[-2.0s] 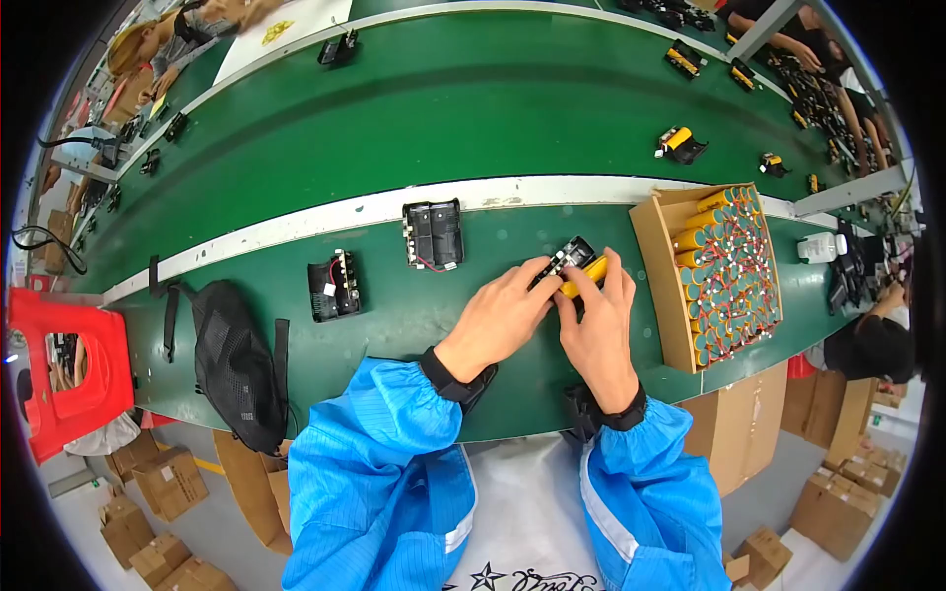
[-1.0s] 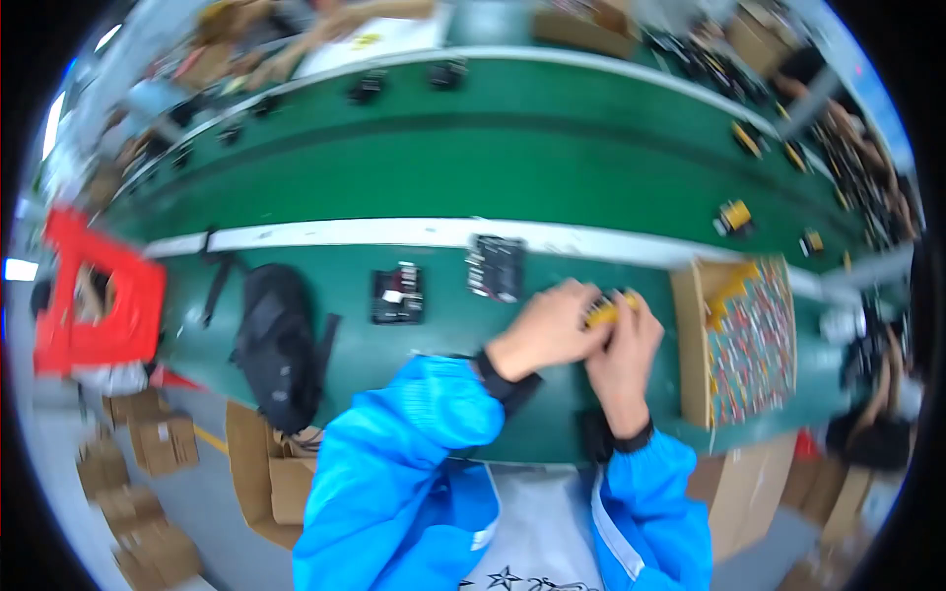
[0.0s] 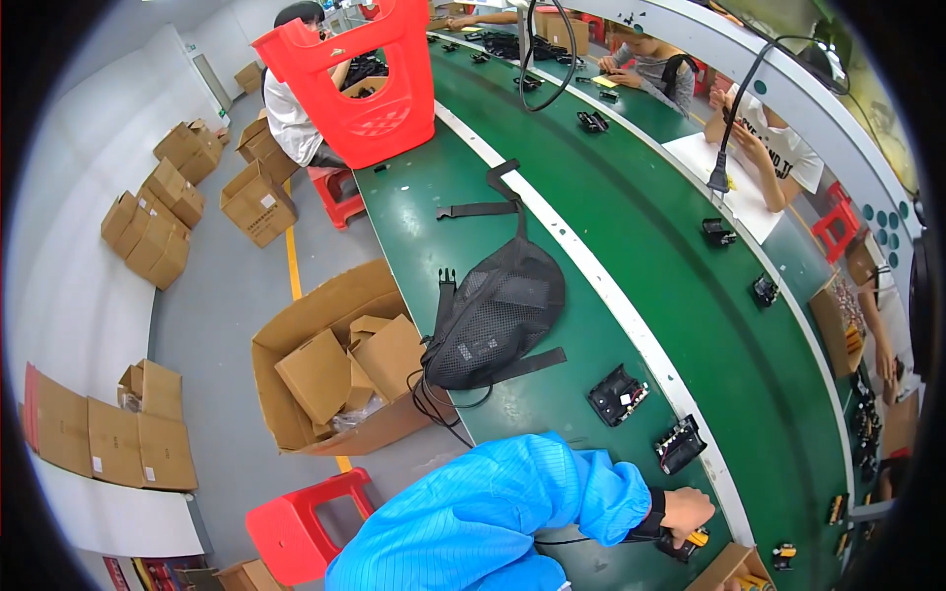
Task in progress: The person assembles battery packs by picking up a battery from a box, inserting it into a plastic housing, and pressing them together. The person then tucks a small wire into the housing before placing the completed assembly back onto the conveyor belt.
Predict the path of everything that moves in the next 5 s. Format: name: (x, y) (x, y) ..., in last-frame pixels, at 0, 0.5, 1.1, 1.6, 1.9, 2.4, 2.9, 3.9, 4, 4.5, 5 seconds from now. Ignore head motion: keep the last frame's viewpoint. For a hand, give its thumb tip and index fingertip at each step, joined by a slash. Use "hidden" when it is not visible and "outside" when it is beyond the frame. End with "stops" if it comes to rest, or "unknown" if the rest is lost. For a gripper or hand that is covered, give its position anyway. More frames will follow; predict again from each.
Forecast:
black plastic battery housing: (680, 544) (684, 550) (731, 484) (772, 398) stops
yellow cylindrical battery: (695, 538) (697, 545) (739, 478) (773, 391) stops
left hand: (671, 546)/(687, 524) (680, 535)/(689, 528) (757, 451)/(756, 438) (743, 560)/(742, 569) (732, 538)/(726, 549) (732, 550)/(739, 542) (737, 527)/(741, 519) (734, 529)/(732, 526) stops
right hand: (719, 588)/(732, 581) outside/(744, 574) outside (740, 542)/(730, 540) (715, 524)/(711, 517) (723, 515)/(725, 499) (736, 544)/(748, 523) (735, 539)/(744, 529) (733, 557)/(748, 538) (739, 536)/(748, 525) (735, 548)/(755, 529)

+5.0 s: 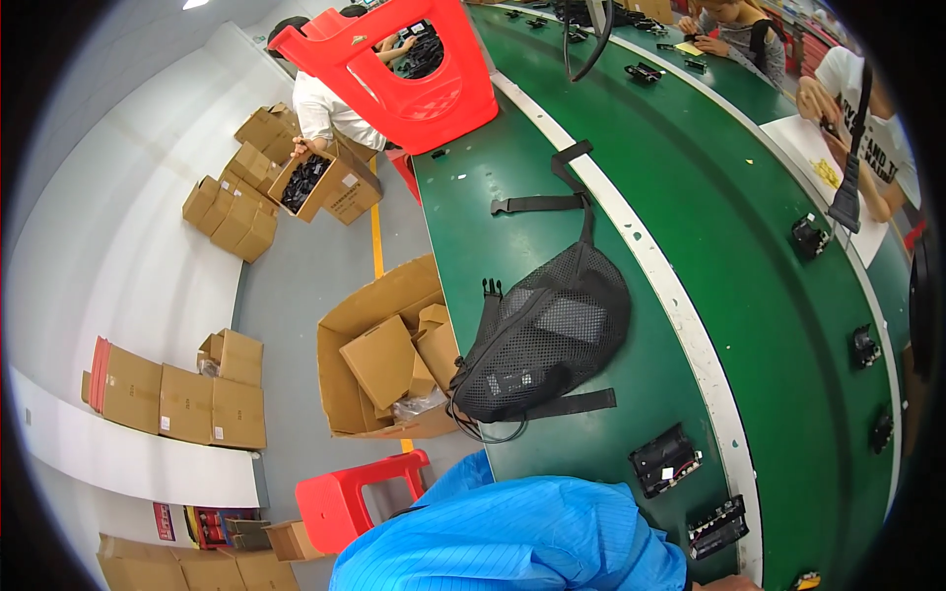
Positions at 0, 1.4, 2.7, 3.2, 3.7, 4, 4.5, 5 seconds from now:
black plastic battery housing: (882, 430) (882, 430) (859, 448) (695, 580) (683, 578) (680, 581) stops
yellow cylindrical battery: hidden (750, 588) (725, 583) outside outside outside outside outside
left hand: outside outside/(768, 582) (860, 458)/(861, 456) outside (675, 580)/(703, 564) (672, 584)/(700, 568) (670, 584)/(699, 569) (657, 589)/(688, 575)
right hand: outside outside (759, 579)/(759, 565) outside outside outside (682, 590)/(681, 583) outside/(676, 587)

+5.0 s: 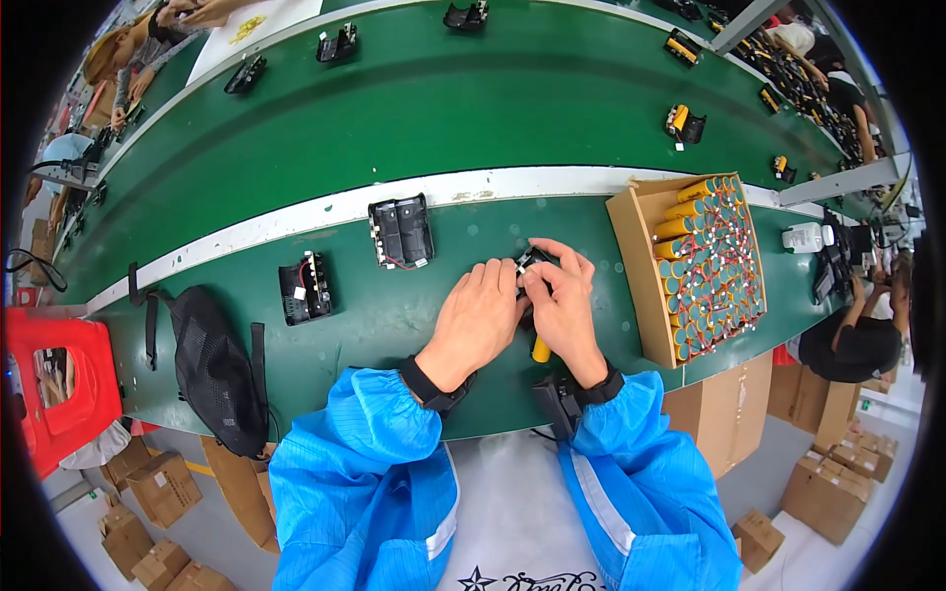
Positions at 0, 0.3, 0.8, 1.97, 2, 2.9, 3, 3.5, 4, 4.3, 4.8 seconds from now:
black plastic battery housing: (531, 275) (527, 272) (526, 280) (518, 279) (518, 279) (518, 283) (521, 281) (553, 285) (574, 180) (591, 124) (591, 124)
yellow cylindrical battery: (542, 344) (544, 338) (544, 328) (531, 289) (531, 290) (524, 284) (521, 282) (555, 272) (565, 162) (583, 118) (583, 118)
black plastic battery housing: (337, 46) (337, 46) (337, 46) (337, 46) (337, 46) (337, 46) (337, 46) (337, 46) (337, 46) (337, 46) (481, 27)
yellow cylindrical battery: hidden hidden hidden hidden hidden hidden hidden hidden hidden (728, 377) (659, 385)
left hand: (517, 303)/(508, 266) (519, 301)/(507, 270) (525, 303)/(509, 265) (527, 311)/(508, 270) (524, 312)/(507, 270) (498, 324)/(513, 292) (500, 323)/(508, 286) (520, 292)/(502, 275) (541, 188)/(507, 181) (534, 118)/(508, 121) (444, 52)/(445, 53)
right hand: (529, 281)/(522, 280) (530, 279)/(524, 279) (565, 317)/(568, 297) (537, 317)/(541, 292) (535, 317)/(538, 293) (526, 313)/(534, 272) (522, 314)/(536, 259) (554, 311)/(567, 262) (653, 254)/(657, 250) (777, 344)/(758, 333) (696, 338)/(682, 333)

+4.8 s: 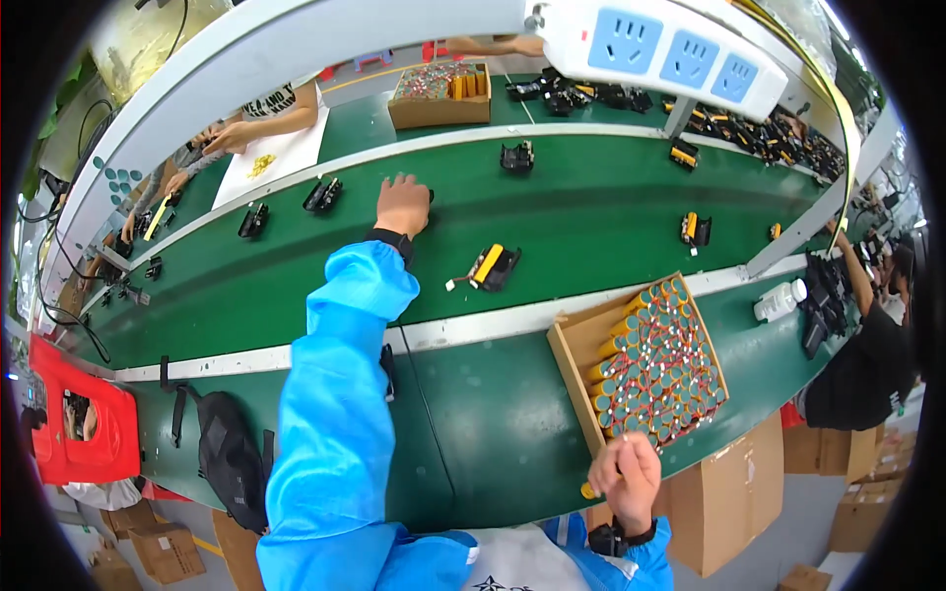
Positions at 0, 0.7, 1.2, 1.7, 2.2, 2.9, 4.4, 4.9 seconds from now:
black plastic battery housing: (417, 198) (483, 423) (467, 421) (470, 416) (474, 414) (472, 419) (480, 413) (486, 421)
yellow cylindrical battery: (591, 489) (537, 473) (499, 459) (516, 454) (522, 450) (525, 444) (517, 446) (534, 414)
left hand: (413, 202)/(415, 202) (494, 411)/(480, 383) (476, 431)/(474, 388) (487, 424)/(479, 391) (488, 422)/(482, 395) (491, 424)/(484, 397) (492, 422)/(481, 388) (490, 429)/(474, 394)
right hand: (629, 443)/(613, 441) (538, 425)/(526, 429) (495, 418)/(485, 423) (494, 410)/(492, 406) (499, 406)/(496, 407) (503, 398)/(499, 399) (519, 449)/(531, 420) (529, 423)/(527, 400)

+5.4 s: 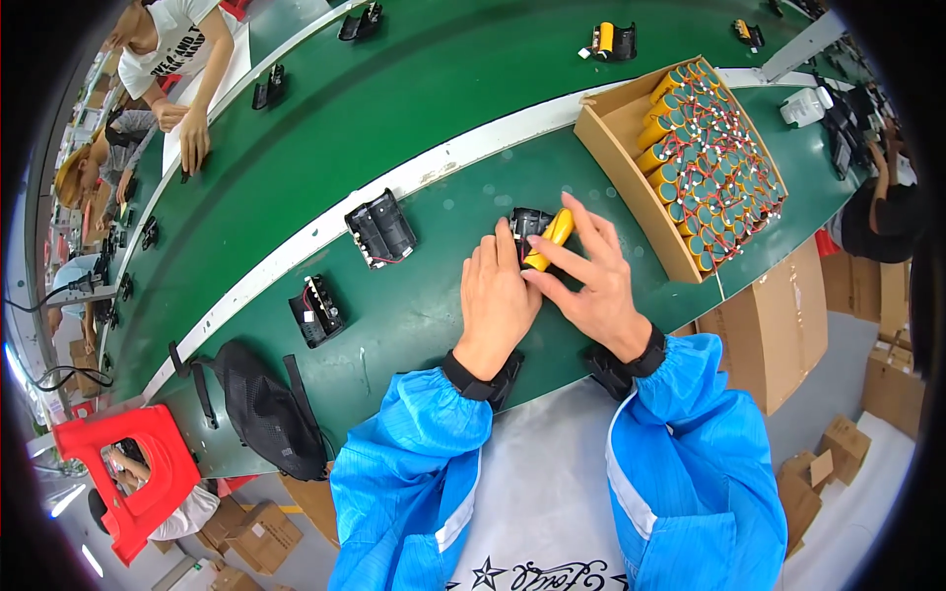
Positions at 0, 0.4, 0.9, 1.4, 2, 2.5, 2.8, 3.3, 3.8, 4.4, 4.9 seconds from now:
black plastic battery housing: (531, 236) (524, 240) (520, 248) (511, 252) (496, 254) (497, 256) (504, 255) (519, 250) (565, 234) (451, 91) (452, 63)
yellow cylindrical battery: (550, 239) (542, 238) (526, 250) (525, 255) (499, 258) (500, 255) (501, 253) (518, 245) (565, 230) (435, 89) (440, 63)
black plastic battery housing: hidden (197, 163) (197, 163) (197, 163) (197, 163) (197, 163) (197, 163) (197, 163) (197, 163) (197, 163) (352, 25)
left hand: (528, 265)/(500, 223) (511, 284)/(499, 240) (506, 284)/(508, 255) (503, 289)/(513, 256) (498, 287)/(509, 258) (504, 276)/(495, 252) (531, 262)/(501, 230) (523, 258)/(503, 240) (506, 262)/(499, 243) (427, 122)/(425, 138) (351, 62)/(347, 52)
right hand: (536, 272)/(536, 237) (529, 276)/(518, 255) (517, 276)/(516, 239) (538, 275)/(532, 230) (524, 279)/(510, 237) (527, 277)/(514, 229) (533, 271)/(530, 208) (527, 285)/(536, 210) (527, 286)/(539, 211) (675, 100)/(681, 96) (795, 200)/(779, 224)

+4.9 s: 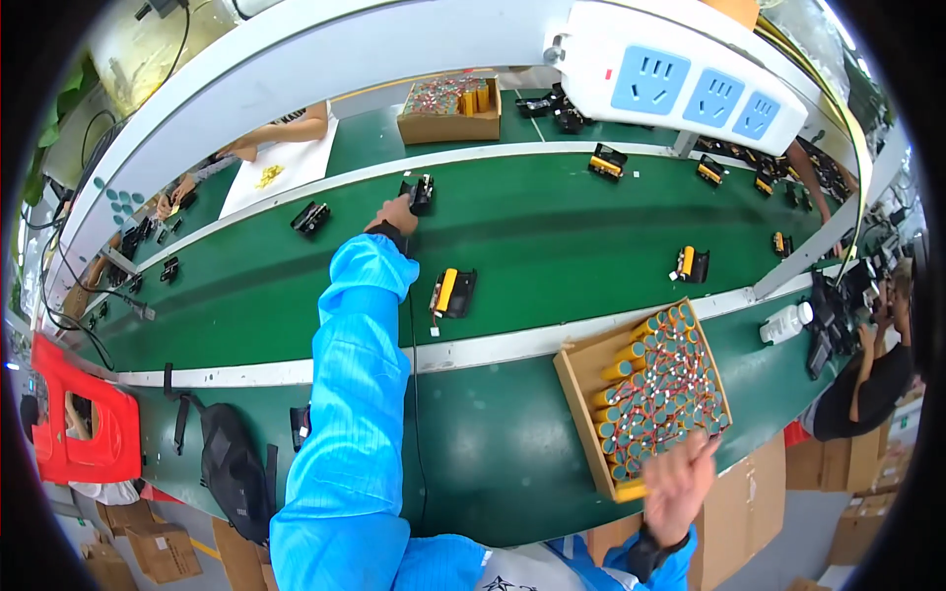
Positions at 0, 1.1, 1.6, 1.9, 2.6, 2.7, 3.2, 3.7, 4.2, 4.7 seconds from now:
black plastic battery housing: (418, 194) (480, 447) (485, 445) (485, 441) (492, 442) stops
yellow cylindrical battery: (636, 488) hidden (508, 499) (499, 484) (516, 489) (516, 489) (511, 493) (513, 479) (538, 427) (527, 411)
left hand: (407, 215)/(408, 203) (500, 479)/(497, 473) (476, 440)/(471, 413) (482, 451)/(475, 419) (481, 452)/(478, 418) (483, 452)/(478, 418) (489, 456)/(477, 431) (488, 454)/(472, 429) (497, 456)/(479, 433) (495, 455)/(478, 435)
right hand: (714, 443)/(693, 462) (506, 485)/(505, 483) (498, 459)/(494, 462) (484, 446)/(483, 444) (492, 440)/(493, 434) (493, 440)/(494, 434) (489, 444)/(489, 439) (513, 464)/(519, 451) (540, 448)/(533, 429) (528, 440)/(520, 417)

